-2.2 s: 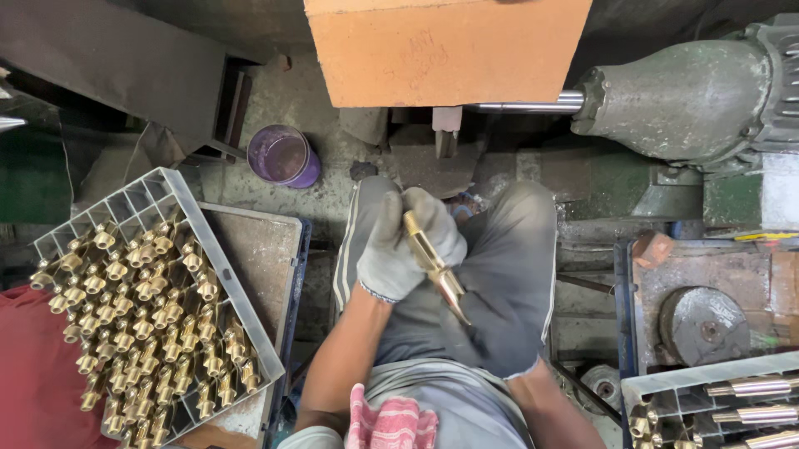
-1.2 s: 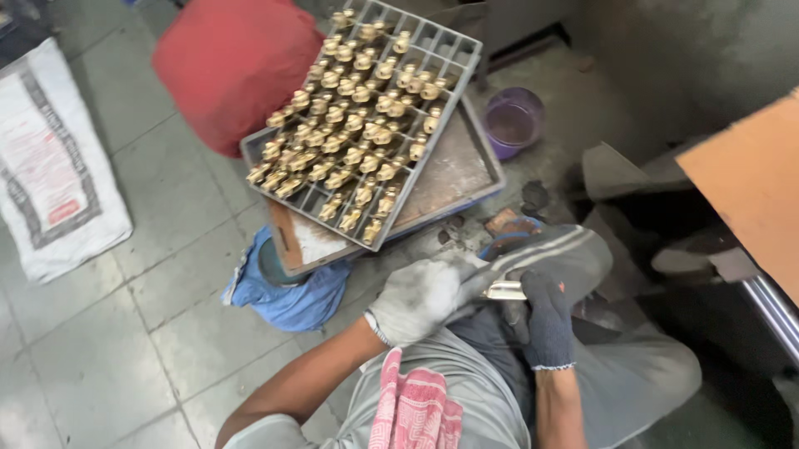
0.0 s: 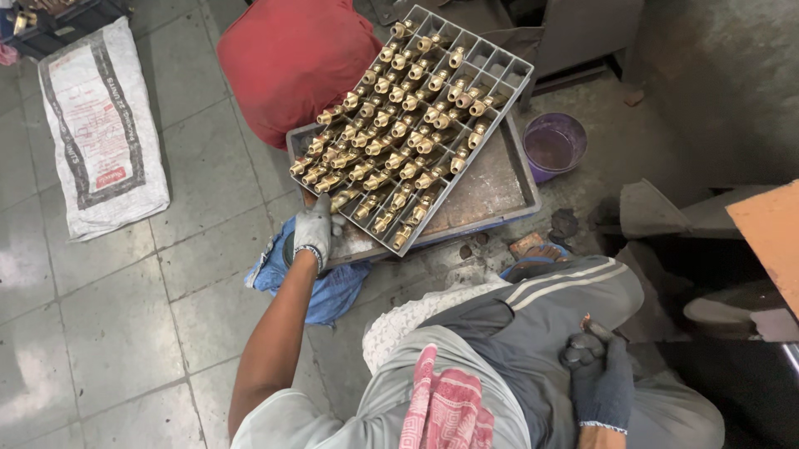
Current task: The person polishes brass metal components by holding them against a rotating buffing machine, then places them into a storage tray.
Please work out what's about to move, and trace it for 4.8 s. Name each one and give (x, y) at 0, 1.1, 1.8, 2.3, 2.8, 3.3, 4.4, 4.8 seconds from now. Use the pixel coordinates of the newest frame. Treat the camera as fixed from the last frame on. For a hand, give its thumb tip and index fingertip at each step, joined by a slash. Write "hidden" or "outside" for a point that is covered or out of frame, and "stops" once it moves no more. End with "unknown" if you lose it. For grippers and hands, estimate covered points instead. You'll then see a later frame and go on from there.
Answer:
long brass faucet body: (328, 182) (327, 177) (336, 183) (624, 326) (719, 400) (726, 405) (740, 417) (748, 422)
left hand: (325, 195)/(336, 210) (319, 179)/(322, 185) (292, 165)/(290, 167) (602, 253)/(606, 258) (702, 328)/(738, 339) (725, 328)/(751, 344) (735, 334)/(764, 349) (761, 348)/(786, 365)
right hand: (614, 338)/(591, 328) (615, 342)/(604, 331) (603, 351)/(613, 336) (592, 378)/(591, 353) (607, 410)/(624, 392) (582, 408)/(646, 408) (588, 427)/(635, 406) (585, 423)/(633, 408)

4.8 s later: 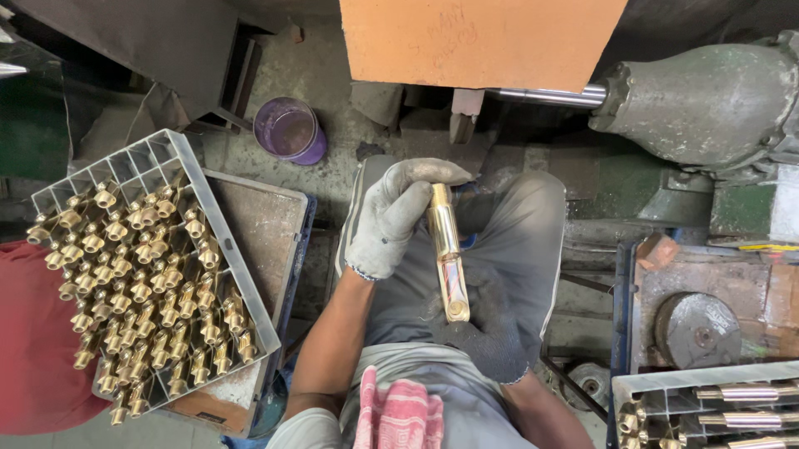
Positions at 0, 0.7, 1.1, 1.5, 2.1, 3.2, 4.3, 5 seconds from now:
long brass faucet body: (448, 252) (450, 251) (456, 249) (474, 228) (465, 210) (477, 147) (468, 150) (466, 148)
left hand: (425, 188)/(449, 178) (430, 188)/(454, 178) (461, 198)/(485, 191) (431, 246)/(438, 228) (430, 201)/(436, 213) (444, 125)/(450, 149) (431, 124)/(441, 156) (428, 121)/(435, 158)
right hand: (443, 328)/(456, 281) (443, 324)/(455, 284) (462, 266)/(454, 243) (460, 237)/(467, 212) (513, 206)/(504, 199) (515, 168)/(511, 138) (487, 174)/(501, 140) (484, 174)/(502, 136)

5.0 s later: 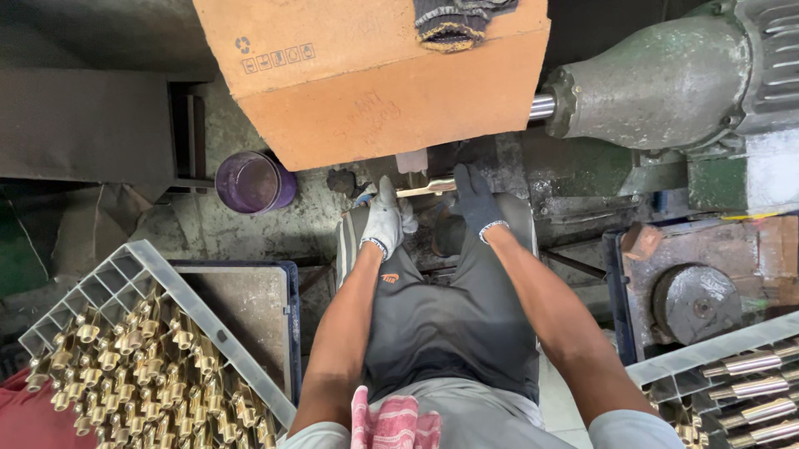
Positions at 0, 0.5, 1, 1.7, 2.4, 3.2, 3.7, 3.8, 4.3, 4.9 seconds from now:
long brass faucet body: (426, 188) (426, 190) (417, 190) (443, 329) (448, 332) (451, 316) (445, 315) (446, 312) (451, 308) (440, 305)
left hand: (381, 174)/(396, 207) (383, 176)/(395, 210) (381, 179)/(387, 207) (420, 254)/(436, 275) (423, 250)/(439, 276) (453, 315)/(441, 286) (407, 268)/(431, 273) (409, 273)/(434, 270) (405, 279)/(419, 262) (396, 283)/(406, 257)
right hand: (451, 205)/(460, 167) (450, 196)/(461, 166) (448, 174)/(447, 170) (435, 378)/(442, 360) (435, 385)/(448, 369) (456, 354)/(455, 353) (457, 351)/(456, 345) (460, 345)/(458, 340) (473, 324)/(486, 321) (466, 330)/(497, 311)

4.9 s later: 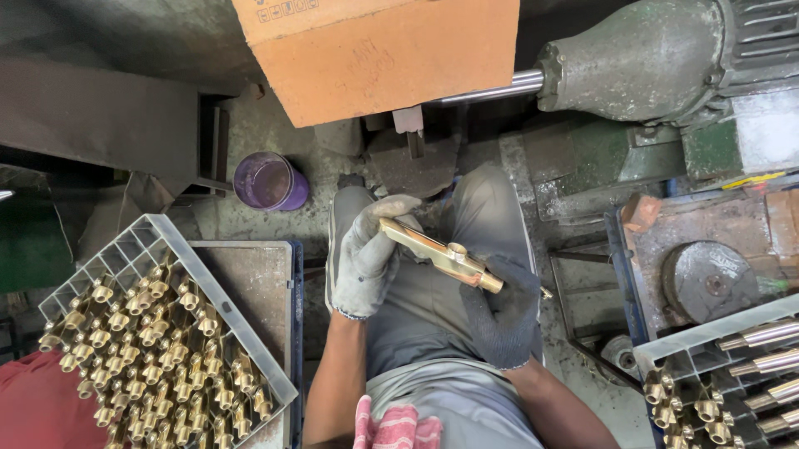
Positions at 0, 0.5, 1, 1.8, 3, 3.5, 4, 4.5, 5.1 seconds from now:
long brass faucet body: (442, 254) (440, 257) (460, 281) (434, 235) (423, 183) (441, 259) (445, 268) (449, 269) (450, 262)
left hand: (399, 226)/(410, 204) (401, 252)/(415, 239) (455, 327)/(440, 285) (431, 266)/(420, 250) (425, 192)/(410, 203) (456, 317)/(461, 289) (467, 334)/(472, 304) (469, 333)/(473, 305) (467, 328)/(468, 291)
right hand: (468, 288)/(498, 265) (475, 274)/(482, 243) (492, 263)/(464, 235) (453, 214)/(433, 212) (429, 187)/(419, 181) (446, 250)/(428, 232) (462, 234)/(433, 230) (462, 238)/(437, 230) (462, 228)/(437, 217)

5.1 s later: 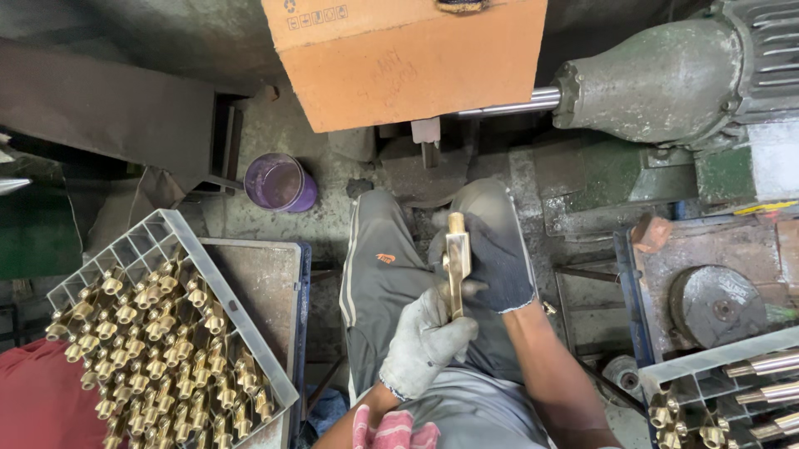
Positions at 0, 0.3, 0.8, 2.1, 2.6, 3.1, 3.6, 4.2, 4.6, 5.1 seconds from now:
long brass faucet body: (457, 262) (448, 236) (431, 198) (449, 216) (422, 251) (455, 259) (434, 292) (429, 291) (431, 284) (451, 190)
left hand: (474, 329)/(475, 292) (463, 283)/(451, 247) (428, 208)/(419, 208) (430, 232)/(431, 209) (380, 272)/(390, 233) (385, 256)/(400, 252) (428, 216)/(437, 238) (421, 215)/(431, 239) (410, 216)/(414, 236) (407, 173)/(417, 208)
right hand: (471, 228)/(445, 216) (459, 207)/(448, 184) (440, 207)/(437, 198) (457, 216)/(458, 195) (455, 251)/(465, 222) (438, 278)/(437, 261) (430, 320)/(435, 299) (426, 318)/(422, 296) (434, 300)/(427, 266) (477, 189)/(473, 189)

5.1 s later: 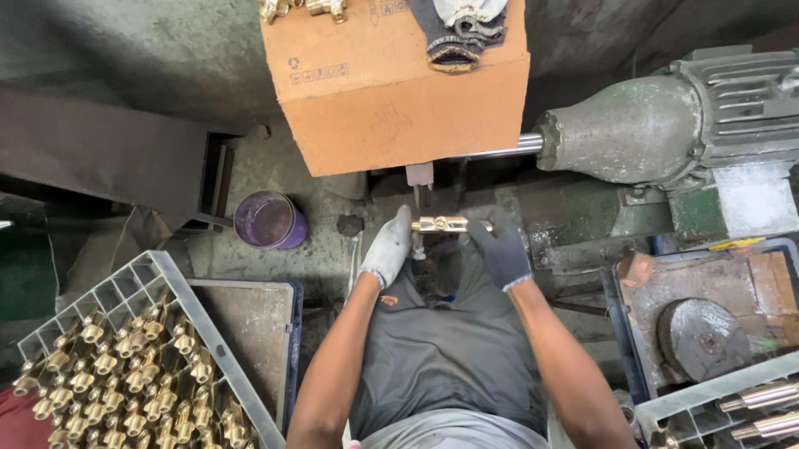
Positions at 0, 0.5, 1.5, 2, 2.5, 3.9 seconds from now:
long brass faucet body: (447, 224) (449, 209) (448, 198) (448, 196) (444, 198) (446, 317)
left hand: (405, 207)/(413, 240) (413, 190)/(428, 225) (410, 181)/(426, 209) (409, 179)/(427, 205) (406, 185)/(423, 209) (433, 239)/(437, 261)
right hand: (472, 224)/(468, 224) (474, 199)/(472, 198) (469, 187)/(467, 189) (469, 183)/(469, 186) (466, 188)/(465, 190) (436, 376)/(439, 342)

